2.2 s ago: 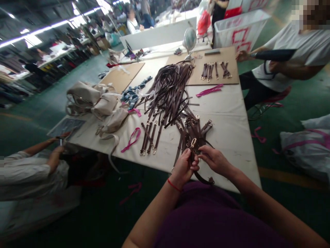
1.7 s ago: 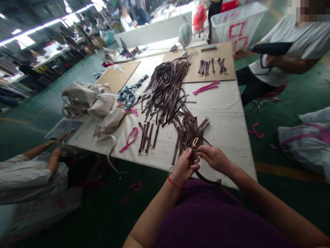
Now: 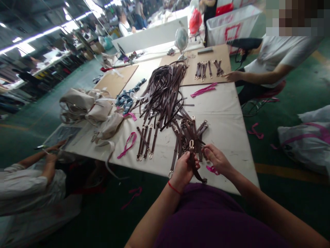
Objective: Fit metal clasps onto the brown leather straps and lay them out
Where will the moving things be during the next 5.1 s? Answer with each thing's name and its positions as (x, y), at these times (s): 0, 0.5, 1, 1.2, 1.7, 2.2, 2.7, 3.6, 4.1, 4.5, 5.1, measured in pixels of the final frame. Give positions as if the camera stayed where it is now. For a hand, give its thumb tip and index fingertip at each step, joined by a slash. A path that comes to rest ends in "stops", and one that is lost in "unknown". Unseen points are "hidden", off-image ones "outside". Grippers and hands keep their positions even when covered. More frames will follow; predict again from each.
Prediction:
brown leather strap with gold clasps: (194, 165) (195, 162) (196, 162) (194, 162) (188, 157) (202, 145) (206, 148) stops
thread snips with pink ribbon: (206, 152) (203, 154) (202, 154) (208, 147) (191, 164) (197, 149) (187, 145) (175, 149) (174, 151) (175, 152) (182, 156)
left hand: (190, 152)/(193, 155) (194, 151)/(195, 152) (194, 152)/(196, 154) (193, 152)/(194, 154) (183, 155)/(183, 156) (152, 154)/(152, 155) (147, 147)/(145, 145) (148, 139)/(146, 138) (142, 142)/(137, 140) (141, 144)/(140, 141) (148, 139)/(148, 138)
right hand: (205, 149)/(203, 151) (200, 155)/(201, 156) (200, 155)/(202, 158) (207, 147)/(206, 151) (188, 165)/(188, 164) (191, 149)/(194, 151) (183, 145)/(186, 143) (172, 149)/(173, 149) (171, 151)/(172, 152) (172, 151)/(173, 153) (181, 156)/(180, 157)

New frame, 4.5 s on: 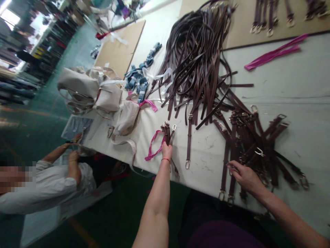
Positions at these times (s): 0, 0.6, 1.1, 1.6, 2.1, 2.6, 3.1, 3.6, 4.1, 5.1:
thread snips with pink ribbon: (233, 169) (252, 180) (285, 189) outside outside outside outside (325, 178) outside outside
bunch of short brown straps with clasps: (169, 142) (181, 143) (210, 169) (328, 222) outside outside stops
brown leather strap with gold clasps: hidden hidden hidden hidden hidden hidden hidden (279, 186) outside outside
left hand: (171, 146)/(169, 142) (185, 144)/(184, 143) (200, 147)/(200, 147) (297, 180)/(292, 182) outside outside (271, 161)/(272, 162) (275, 192)/(276, 196) outside outside
right hand: (229, 167)/(227, 167) (250, 180)/(244, 178) (280, 187)/(272, 184) outside/(326, 200) outside outside outside (309, 177)/(309, 180) outside outside

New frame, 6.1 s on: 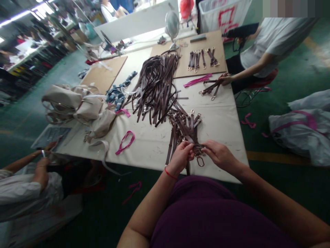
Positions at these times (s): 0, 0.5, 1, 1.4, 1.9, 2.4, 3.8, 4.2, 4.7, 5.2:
thread snips with pink ribbon: (204, 147) (206, 149) (206, 149) (206, 149) (206, 151) (207, 151) (230, 126) (228, 117) (228, 115) (213, 136)
left hand: (195, 144)/(190, 147) (196, 142)/(191, 146) (197, 142)/(193, 145) (197, 142)/(193, 146) (199, 144)/(194, 147) (199, 144)/(195, 147) (200, 143)/(197, 143) (192, 149)/(191, 151) (191, 143)/(191, 145) (193, 128)/(200, 134)
right hand: (203, 150)/(200, 148) (204, 151)/(203, 149) (205, 152)/(204, 151) (206, 152)/(204, 151) (205, 154)/(203, 153) (206, 154)/(204, 153) (229, 126)/(225, 130) (225, 115)/(228, 115) (224, 116)/(227, 114) (208, 134)/(204, 133)

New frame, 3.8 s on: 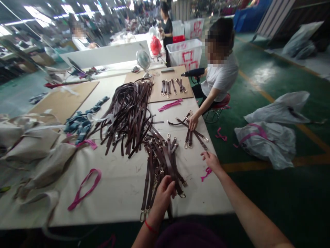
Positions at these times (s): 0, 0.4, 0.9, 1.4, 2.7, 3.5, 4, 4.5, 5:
thread snips with pink ribbon: (205, 152) (202, 140) (202, 137) (189, 169) (175, 179) (175, 179) (176, 178) (177, 179) (178, 180)
brown leather strap with gold clasps: hidden hidden hidden (185, 169) (166, 202) (168, 200) (170, 202) (170, 203) (172, 204)
left hand: (176, 182)/(174, 181) (171, 186)/(171, 188) (169, 178)/(169, 180) (169, 160)/(177, 165) (166, 182)/(165, 184) (168, 181)/(169, 183) (168, 181)/(170, 183) (171, 182)/(173, 185) (174, 185)/(175, 187)
right hand: (204, 151)/(202, 155) (200, 139)/(202, 137) (199, 139)/(202, 136) (183, 169)/(181, 166) (173, 183)/(175, 183) (174, 182)/(177, 185) stops

